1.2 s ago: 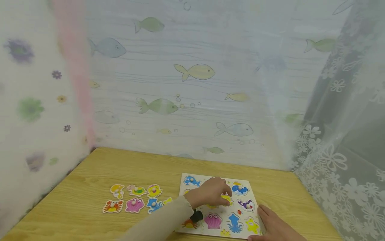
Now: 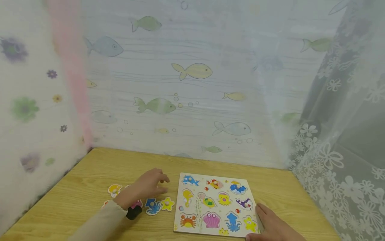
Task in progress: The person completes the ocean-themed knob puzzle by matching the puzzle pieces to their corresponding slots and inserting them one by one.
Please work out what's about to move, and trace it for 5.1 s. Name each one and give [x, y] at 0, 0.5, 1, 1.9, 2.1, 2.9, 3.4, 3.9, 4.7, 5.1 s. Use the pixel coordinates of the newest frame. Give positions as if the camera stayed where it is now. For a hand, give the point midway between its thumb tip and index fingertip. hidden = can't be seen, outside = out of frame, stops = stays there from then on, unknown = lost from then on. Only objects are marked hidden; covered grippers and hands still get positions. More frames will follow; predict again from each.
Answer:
yellow octopus puzzle piece: [153, 191] [153, 191] [154, 191] [157, 191] [161, 190] [187, 193] [203, 199] [216, 200] [225, 200] [225, 200]
left hand: [167, 186] [154, 189] [153, 190] [155, 189] [160, 188] [186, 191] [202, 197] [215, 198] [224, 199] [224, 198]

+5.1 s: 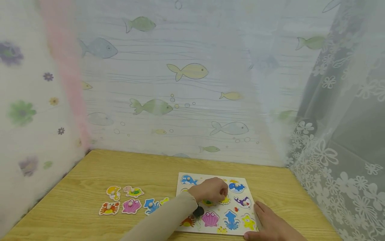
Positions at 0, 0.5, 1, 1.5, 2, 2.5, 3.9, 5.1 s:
green turtle puzzle piece: [134, 192] [134, 192] [134, 192] [134, 192] [134, 192] hidden [136, 193] [182, 195]
left hand: [222, 197] [223, 197] [222, 195] [204, 195] [179, 196] [149, 191] [134, 190] [179, 193]

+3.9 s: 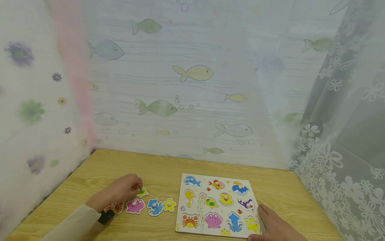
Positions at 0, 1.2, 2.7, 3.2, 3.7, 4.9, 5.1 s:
green turtle puzzle piece: [140, 192] [186, 195] [210, 202] stops
left hand: [138, 190] [183, 193] [210, 200] [209, 201] [209, 199] [165, 192] [156, 190]

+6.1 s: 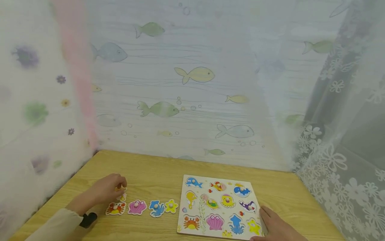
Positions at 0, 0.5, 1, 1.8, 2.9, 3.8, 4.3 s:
yellow seahorse puzzle piece: [122, 194] [121, 193] [122, 194] [136, 192] [169, 192] [190, 199] [192, 200]
left hand: [125, 190] [121, 192] [121, 194] [135, 190] [167, 190] [187, 196] [190, 198]

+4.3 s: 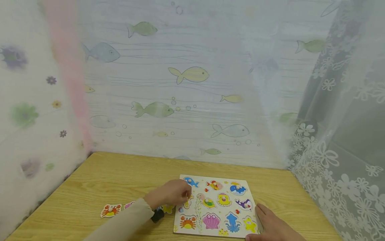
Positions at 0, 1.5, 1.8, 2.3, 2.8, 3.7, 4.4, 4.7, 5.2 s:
yellow starfish puzzle piece: [168, 209] [168, 209] [168, 209] [168, 208] [168, 208] [178, 205] [201, 210] [212, 214] [227, 216]
left hand: [186, 198] [173, 204] [169, 206] [168, 207] [168, 207] [178, 202] [201, 208] [211, 212] [226, 214]

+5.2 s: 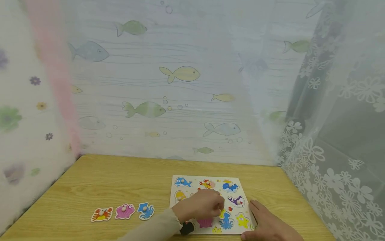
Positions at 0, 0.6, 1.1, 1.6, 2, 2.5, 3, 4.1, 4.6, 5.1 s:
yellow starfish puzzle piece: [220, 214] [239, 218] [243, 222] stops
left hand: [219, 212] [236, 216] [240, 219] [242, 218] [241, 219] [241, 219] [243, 221] [201, 214] [174, 209] [154, 208]

